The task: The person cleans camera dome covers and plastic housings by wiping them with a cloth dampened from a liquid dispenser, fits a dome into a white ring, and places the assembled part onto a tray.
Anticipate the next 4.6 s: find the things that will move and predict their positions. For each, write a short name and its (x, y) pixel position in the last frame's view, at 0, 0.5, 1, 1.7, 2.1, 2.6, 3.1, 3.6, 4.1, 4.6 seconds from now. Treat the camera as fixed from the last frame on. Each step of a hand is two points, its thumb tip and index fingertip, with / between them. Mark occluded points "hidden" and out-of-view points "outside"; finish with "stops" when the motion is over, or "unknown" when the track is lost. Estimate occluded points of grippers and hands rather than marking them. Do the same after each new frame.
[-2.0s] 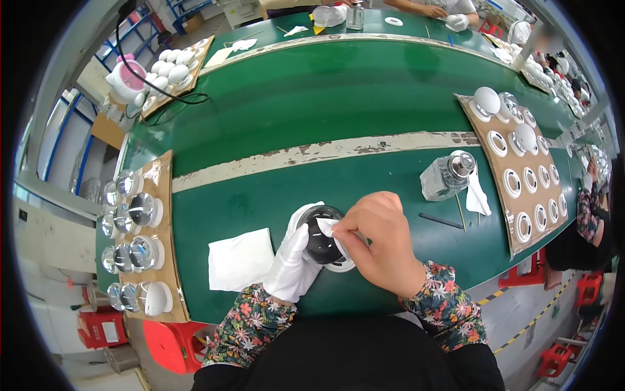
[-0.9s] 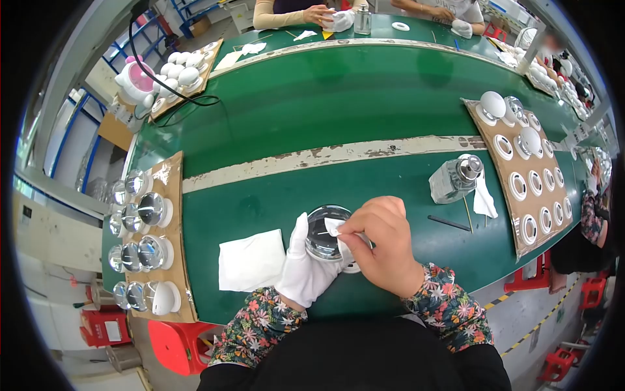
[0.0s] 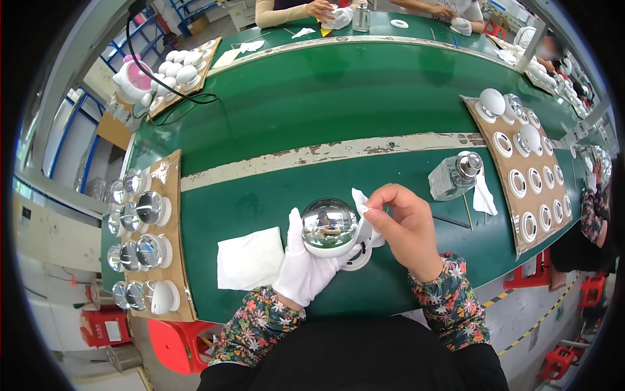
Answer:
small white wiping cloth: (364, 214) (317, 245) (342, 246) (353, 224) (345, 238) (346, 240) (357, 226) (347, 240) (360, 229) (352, 235)
left hand: (289, 208)/(339, 206) (300, 215)/(339, 213) (280, 212)/(338, 208) (272, 210)/(339, 212) (272, 211)/(334, 205) (267, 213)/(333, 207) (265, 215)/(336, 211) (272, 215)/(331, 205) (268, 208)/(332, 202) (276, 217)/(329, 196)
right hand: (364, 214)/(366, 207) (325, 255)/(327, 249) (339, 249)/(347, 242) (349, 231)/(354, 226) (344, 245)/(350, 240) (348, 250)/(344, 247) (359, 224)/(360, 220) (351, 242)/(345, 237) (357, 223)/(360, 216) (354, 235)/(358, 231)

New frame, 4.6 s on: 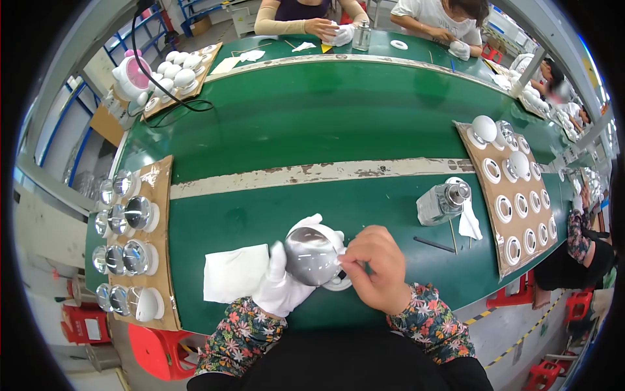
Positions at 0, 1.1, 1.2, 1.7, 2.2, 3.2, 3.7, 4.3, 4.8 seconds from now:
white spherical housing with clear dome: (313, 255) (312, 276) (310, 271) (288, 238) (330, 265) (325, 265) (335, 272) (343, 281) (311, 254)
small white wiping cloth: (342, 259) (342, 281) (338, 267) (377, 240) (371, 278) (364, 276) (359, 271) (350, 252) (351, 261)
left hand: (269, 239)/(320, 219) (329, 317)/(316, 231) (326, 315)/(311, 226) (246, 233)/(287, 212) (304, 258)/(331, 238) (300, 246)/(321, 228) (344, 293)/(327, 234) (330, 288)/(342, 249) (281, 246)/(308, 224)
right hand: (344, 259)/(348, 257) (337, 270)/(338, 270) (336, 254)/(337, 254) (378, 229)/(379, 227) (374, 269)/(373, 265) (368, 268)/(371, 264) (364, 267)/(367, 265) (351, 251)/(352, 249) (353, 258)/(357, 255)

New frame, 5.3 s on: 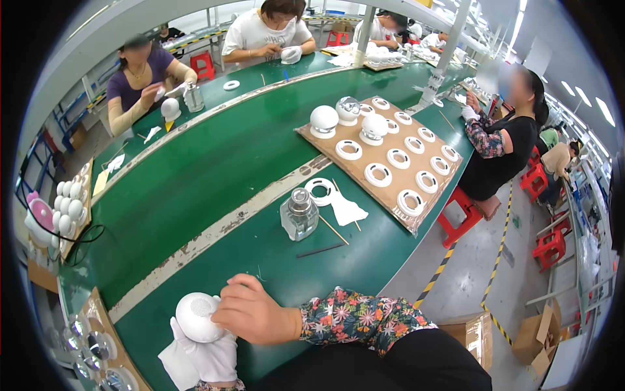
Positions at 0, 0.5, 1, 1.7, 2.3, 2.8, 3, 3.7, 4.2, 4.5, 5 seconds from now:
white spherical housing with clear dome: (201, 317) (208, 315) (210, 317) (219, 323) (242, 334) (217, 322) (213, 319) (210, 312) (212, 314) (204, 313) (200, 313)
small white wiping cloth: (225, 319) (219, 328) hidden hidden (230, 320) (233, 305) (226, 305) (219, 341) (229, 289) (227, 297) (220, 312)
left hand: (170, 319)/(197, 300) (176, 315)/(203, 296) (185, 317)/(207, 298) (188, 322)/(212, 297) (222, 330)/(224, 304) (181, 315)/(214, 296) (177, 312)/(208, 295) (186, 311)/(204, 296) (181, 309)/(206, 297) (173, 309)/(199, 294) (178, 311)/(192, 298)
right hand: (228, 324)/(218, 319) (219, 320)/(211, 322) (218, 329)/(207, 330) (224, 318)/(226, 316) (228, 313)/(232, 311) (221, 296)/(222, 296) (221, 300)/(221, 295) (221, 330)/(213, 332) (226, 283)/(226, 280) (223, 290)/(222, 287) (219, 310)/(217, 306)

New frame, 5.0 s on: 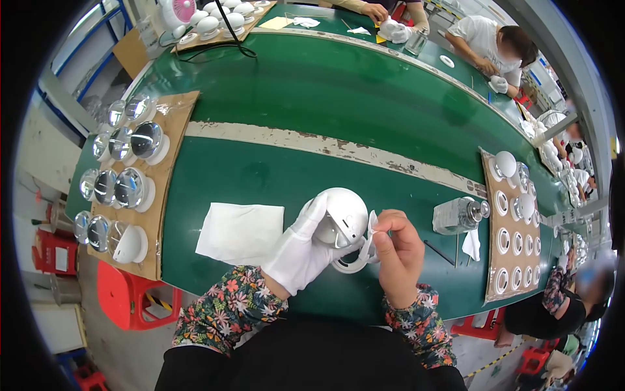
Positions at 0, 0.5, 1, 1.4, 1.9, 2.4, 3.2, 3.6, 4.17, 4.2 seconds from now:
white spherical housing with clear dome: (339, 218) (342, 222) (341, 223) (339, 221) (344, 230) (341, 225) (346, 233) (348, 232) (351, 237) (351, 237)
small white wiping cloth: (371, 238) (358, 231) (371, 227) (371, 226) (375, 233) (371, 228) (380, 249) (376, 248) (378, 256) (378, 256)
left hand: (319, 196)/(339, 196) (322, 194)/(347, 197) (326, 201)/(345, 197) (325, 197)/(346, 195) (340, 213)/(347, 202) (324, 199)/(343, 198) (330, 199)/(358, 205) (341, 212)/(353, 199) (349, 220)/(355, 203) (349, 219)/(355, 203)
right hand: (372, 235)/(374, 230) (357, 237)/(360, 228) (371, 231)/(373, 221) (369, 231)/(372, 217) (369, 228)/(376, 222) (370, 227)/(377, 224) (376, 238)/(377, 231) (377, 241)/(384, 237) (377, 246)/(385, 241) (377, 246)/(385, 241)

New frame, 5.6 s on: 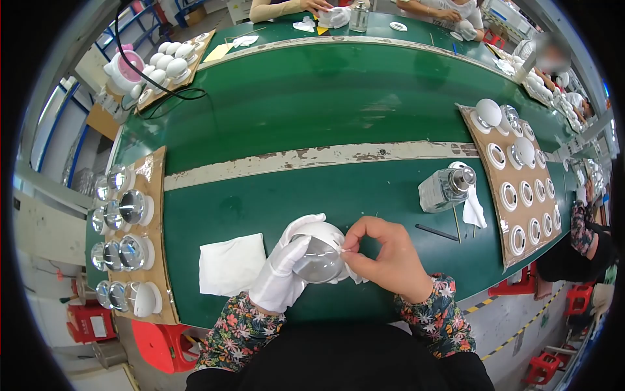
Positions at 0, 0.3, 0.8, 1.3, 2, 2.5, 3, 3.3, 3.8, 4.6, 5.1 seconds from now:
white spherical housing with clear dome: (317, 252) (319, 253) (316, 257) (318, 256) (330, 267) (328, 263) (325, 258) (330, 264) (281, 241) (325, 269) (329, 255)
small white wiping cloth: (349, 266) (352, 268) (352, 269) (342, 264) (356, 238) (352, 262) (352, 263) (349, 262) (369, 227) (370, 290) (378, 275)
left hand: (302, 233)/(322, 218) (305, 234)/(324, 220) (291, 227)/(330, 225) (295, 231)/(323, 217) (308, 245)/(332, 227) (311, 238)/(331, 224) (345, 293)/(333, 223) (348, 299)/(338, 228) (239, 232)/(295, 211) (294, 253)/(327, 234) (329, 267)/(335, 229)
right hand: (345, 254)/(349, 249) (346, 255)/(351, 248) (345, 256)/(345, 250) (345, 257)/(344, 253) (354, 231)/(355, 226) (346, 251)/(346, 250) (348, 254)/(350, 250) (344, 249)/(346, 246) (368, 216)/(370, 215) (362, 282)/(359, 277) (371, 259)/(368, 257)

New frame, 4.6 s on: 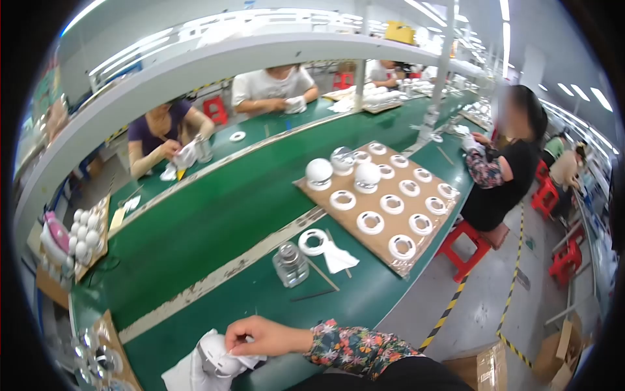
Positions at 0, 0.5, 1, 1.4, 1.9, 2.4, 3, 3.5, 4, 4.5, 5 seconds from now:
white spherical housing with clear dome: (222, 356) (217, 346) (225, 348) (223, 348) (214, 343) (217, 344) (227, 352) (236, 361) (222, 349) (213, 339) (222, 349)
small white wiping cloth: (245, 358) (248, 347) (233, 333) (228, 335) (227, 335) (224, 348) (226, 329) (227, 339) (234, 332) (238, 332) (253, 319)
left hand: (193, 351)/(214, 334) (213, 352)/(217, 330) (210, 354)/(216, 327) (205, 354)/(223, 328) (193, 345)/(213, 325) (194, 346)/(216, 327) (197, 351)/(228, 334) (207, 359)/(250, 344) (194, 351)/(225, 331) (189, 341)/(213, 324) (199, 350)/(221, 331)
right hand: (234, 354)/(233, 352) (234, 338)/(234, 338) (233, 330)/(232, 327) (229, 332)/(231, 330) (230, 338)/(226, 335) (226, 350)/(226, 347) (230, 336)/(234, 335) (226, 336)/(230, 338) (229, 327)/(232, 328) (241, 328)/(243, 326) (252, 312)/(253, 307)

